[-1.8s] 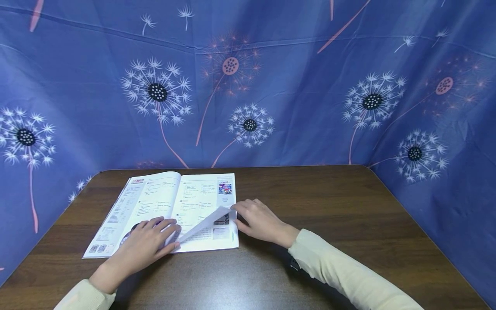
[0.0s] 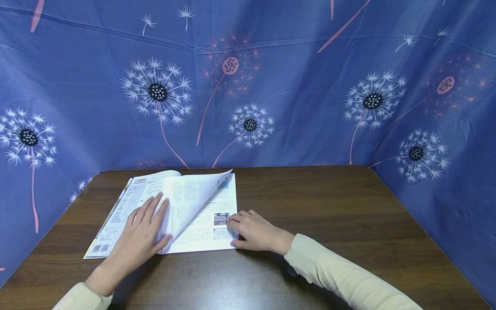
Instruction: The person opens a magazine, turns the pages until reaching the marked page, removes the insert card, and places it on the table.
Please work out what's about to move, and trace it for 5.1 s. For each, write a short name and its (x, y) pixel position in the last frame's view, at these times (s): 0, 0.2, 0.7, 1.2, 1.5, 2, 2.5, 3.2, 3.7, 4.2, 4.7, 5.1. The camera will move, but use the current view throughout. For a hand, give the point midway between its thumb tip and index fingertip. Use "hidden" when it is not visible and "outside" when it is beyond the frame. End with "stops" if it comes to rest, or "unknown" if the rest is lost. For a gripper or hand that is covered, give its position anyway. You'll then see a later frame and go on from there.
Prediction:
left hand: (171, 220) (175, 221) (179, 228) (181, 229) (179, 230) (176, 236) (175, 238) (173, 239) (176, 237) (180, 241) stops

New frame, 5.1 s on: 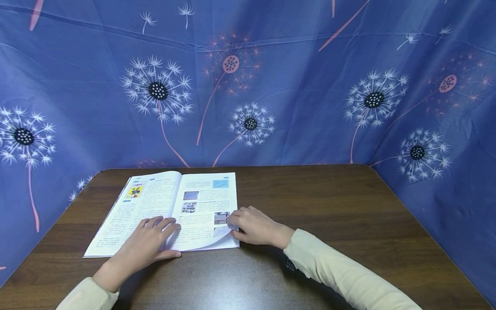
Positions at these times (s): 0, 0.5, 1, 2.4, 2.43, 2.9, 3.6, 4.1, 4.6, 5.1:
left hand: (183, 242) (183, 241) (181, 239) (178, 229) (178, 229) (175, 224) (179, 228) (181, 231) stops

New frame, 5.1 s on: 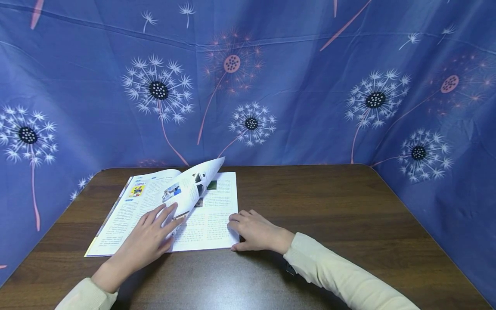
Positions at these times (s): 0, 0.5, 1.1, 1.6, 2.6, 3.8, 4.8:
right hand: (234, 240) (234, 240) (234, 238) (235, 237) (233, 231) (232, 221) (232, 220)

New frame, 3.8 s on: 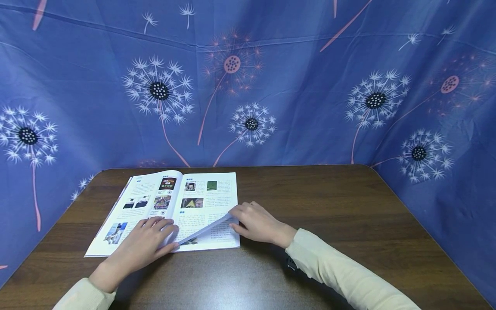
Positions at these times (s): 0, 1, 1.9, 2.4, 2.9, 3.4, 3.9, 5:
left hand: (180, 238) (177, 230) (177, 227) (180, 229) (181, 231) (181, 230) (180, 234) (177, 238)
right hand: (233, 221) (233, 221) (234, 237) stops

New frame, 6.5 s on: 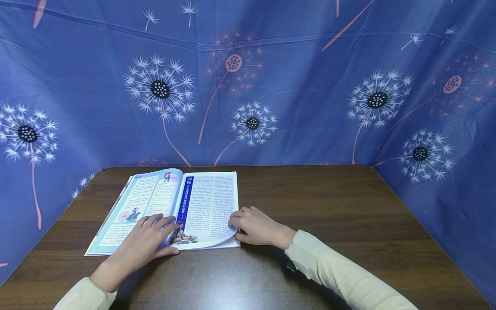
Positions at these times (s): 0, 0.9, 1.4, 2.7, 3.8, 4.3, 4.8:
left hand: (182, 240) (182, 238) (181, 236) (178, 225) (183, 232) stops
right hand: (236, 233) (234, 222) (235, 212) (235, 236) (235, 239) stops

